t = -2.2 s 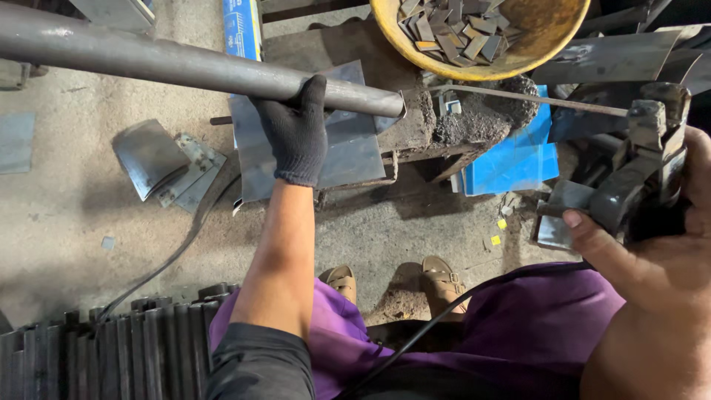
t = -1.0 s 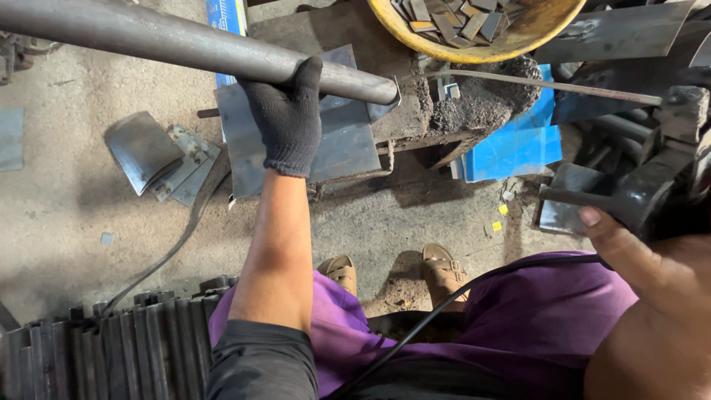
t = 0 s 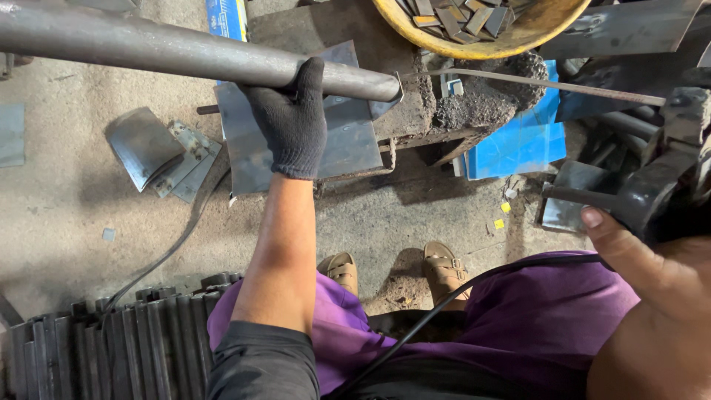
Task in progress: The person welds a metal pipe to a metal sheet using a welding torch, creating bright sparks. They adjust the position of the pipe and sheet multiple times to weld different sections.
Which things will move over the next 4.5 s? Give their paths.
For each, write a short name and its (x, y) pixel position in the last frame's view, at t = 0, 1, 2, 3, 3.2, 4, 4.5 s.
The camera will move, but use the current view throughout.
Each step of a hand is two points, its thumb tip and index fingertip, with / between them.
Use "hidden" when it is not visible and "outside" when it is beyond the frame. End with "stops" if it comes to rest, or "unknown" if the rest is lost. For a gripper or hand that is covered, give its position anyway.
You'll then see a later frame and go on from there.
long grey steel pipe: (211, 58) (216, 51) (221, 49) (217, 51) (217, 52) (218, 50) (222, 47)
welding electrode holder with rod: (673, 172) (656, 173) (645, 170) (600, 180) (609, 176) (630, 193) (599, 188)
right hand: (588, 210)/(619, 168) (575, 207)/(604, 167) (563, 212)/(629, 164) (545, 216)/(606, 158) (554, 220)/(613, 164) (541, 224)/(608, 164) (542, 218)/(619, 146)

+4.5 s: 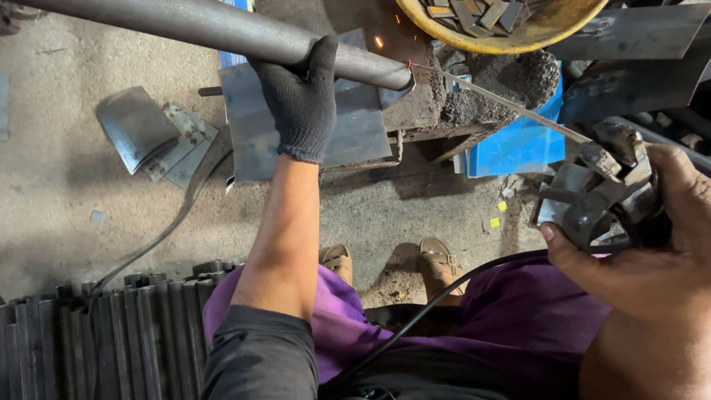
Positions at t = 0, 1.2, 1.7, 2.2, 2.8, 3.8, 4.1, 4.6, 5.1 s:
welding electrode holder with rod: (611, 189) (620, 194) (620, 190) (617, 188) (622, 189) (631, 187) (651, 191) (625, 188) (686, 204)
left hand: (329, 45)/(261, 28) (331, 40)/(258, 20) (324, 37)/(275, 23) (324, 41)/(264, 19) (328, 40)/(257, 18) (328, 43)/(262, 26) (324, 45)/(263, 27) (325, 45)/(264, 27) (324, 41)/(255, 25)
right hand: (551, 217)/(634, 147) (554, 228)/(639, 158) (549, 231)/(621, 155) (556, 228)/(639, 150) (555, 231)/(646, 151) (562, 231)/(661, 153) (572, 230)/(623, 165) (560, 233)/(662, 161) (617, 212)/(658, 206)

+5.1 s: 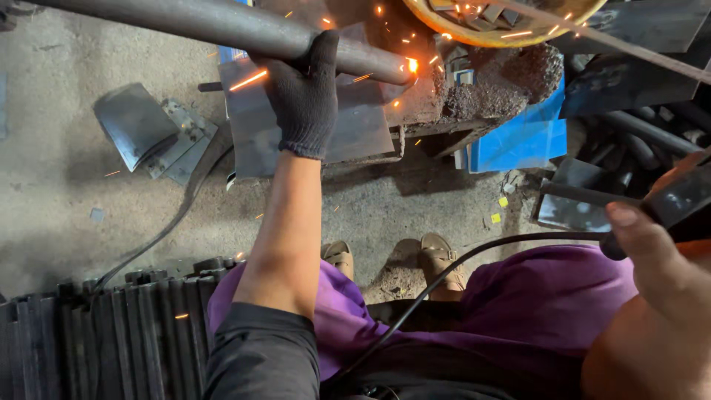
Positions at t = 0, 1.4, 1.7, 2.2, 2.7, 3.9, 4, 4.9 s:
long grey steel pipe: (228, 23) (241, 26) (244, 27) (251, 29) (253, 31) (194, 54) (199, 45) (228, 32)
curved steel sheet with bracket: (307, 101) (307, 101) (307, 101) (307, 101) (307, 101) (305, 103) (306, 106) (359, 3)
welding electrode holder with rod: (680, 202) (459, 282) (453, 271) (459, 264) (474, 259) (645, 254) (651, 252) (529, 212)
left hand: (334, 37)/(266, 18) (314, 34)/(280, 27) (312, 34)/(274, 22) (312, 34)/(277, 22) (312, 34)/(275, 21) (312, 25)/(300, 41) (307, 28)/(291, 40) (308, 39)/(289, 34)
right hand: (615, 210)/(653, 204) (434, 294)/(462, 254) (430, 284)/(453, 245) (433, 277)/(458, 237) (454, 271)/(476, 235) (569, 263)/(650, 234) (574, 260)/(652, 237) (480, 231)/(533, 180)

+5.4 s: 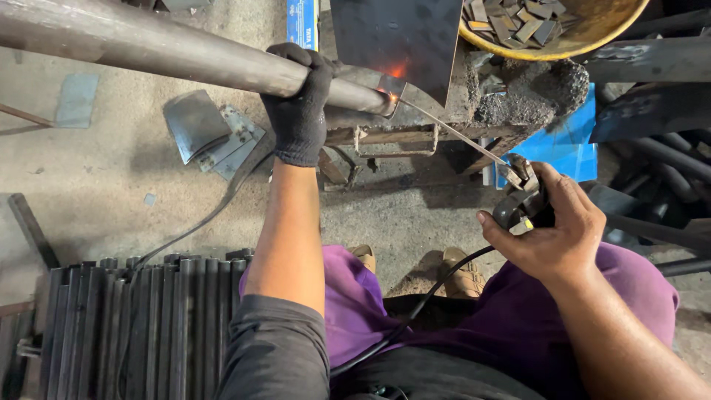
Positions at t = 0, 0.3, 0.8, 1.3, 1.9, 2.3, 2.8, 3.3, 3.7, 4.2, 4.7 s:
long grey steel pipe: (217, 62) (220, 57) (218, 49) (220, 57) (226, 58) (227, 55) (229, 57) (232, 56) (234, 57) (234, 59) (232, 63)
curved steel sheet with bracket: (397, 33) (394, 32) (395, 25) (390, 37) (390, 43) (392, 41) (391, 45) (389, 46) (386, 47) (384, 48) (378, 46)
welding electrode holder with rod: (524, 197) (523, 195) (585, 161) (523, 198) (520, 200) (529, 198) (520, 199) (527, 200) (519, 201) (523, 197) (515, 195)
left hand: (328, 67)/(303, 59) (326, 67)/(299, 55) (327, 59)/(302, 48) (324, 56)/(294, 51) (325, 66)/(295, 54) (324, 63)/(295, 50) (321, 63)/(292, 49) (318, 54)/(296, 53) (319, 56)/(293, 53) (316, 53)/(289, 53) (311, 57)/(285, 53)
right hand: (488, 214)/(534, 163) (487, 213)/(531, 165) (559, 168)/(575, 143) (484, 219)/(528, 170) (481, 219)/(524, 170) (491, 215)/(536, 170) (481, 218)/(523, 170) (488, 218)/(532, 174) (480, 218)/(522, 170) stops

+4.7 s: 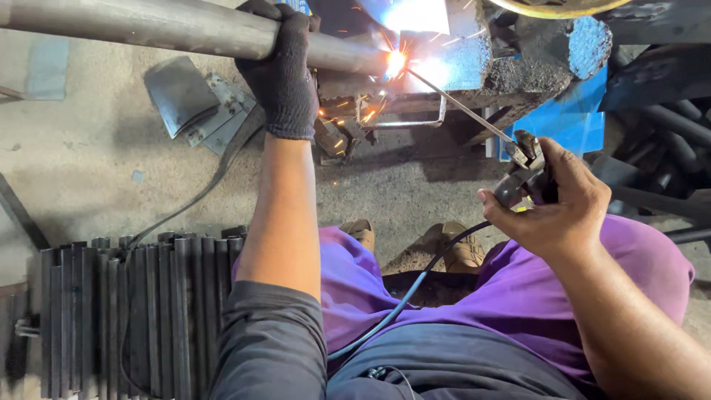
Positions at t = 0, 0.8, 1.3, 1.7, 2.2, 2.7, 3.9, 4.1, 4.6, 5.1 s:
long grey steel pipe: (217, 30) (209, 35) (199, 38) (193, 49) (158, 77) (158, 83) (162, 85) (163, 85) stops
curved steel sheet with bracket: (378, 8) (371, 7) (368, 9) outside outside outside outside outside outside outside
welding electrode holder with rod: (527, 171) (524, 167) (530, 170) (536, 174) (460, 207) (441, 206) (441, 201) (438, 201) (433, 205) (427, 207)
left hand: (304, 21)/(275, 18) (301, 19)/(273, 22) (282, 18)/(254, 15) (274, 30)/(244, 23) (214, 48)/(198, 48) (212, 51)/(197, 51) stops
right hand: (487, 192)/(534, 144) (489, 189)/(533, 140) (489, 188)/(543, 138) (486, 190)/(550, 138) (440, 223)/(465, 180) (425, 225)/(444, 179) (424, 217)/(439, 177) (424, 216)/(439, 177) (423, 219)/(433, 179) (427, 213)/(426, 209)

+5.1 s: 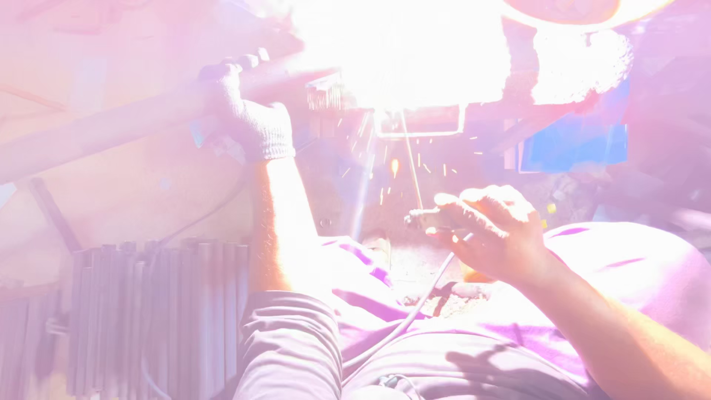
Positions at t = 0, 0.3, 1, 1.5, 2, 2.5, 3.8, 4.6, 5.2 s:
curved steel sheet with bracket: (289, 11) (296, 10) (293, 12) (292, 13) (294, 17) (298, 15) (294, 20) (302, 20) (321, 17)
welding electrode holder with rod: (442, 221) (437, 224) (435, 219) (435, 215) (436, 220) (439, 216) (437, 218) (490, 212) (525, 195)
right hand: (442, 227)/(441, 223) (447, 232)/(431, 202) (433, 229)/(427, 200) (435, 226)/(428, 199) (435, 230)/(429, 201) (436, 227)/(431, 199) (437, 226)/(432, 199) (460, 227)/(492, 180) (484, 210)/(531, 159)

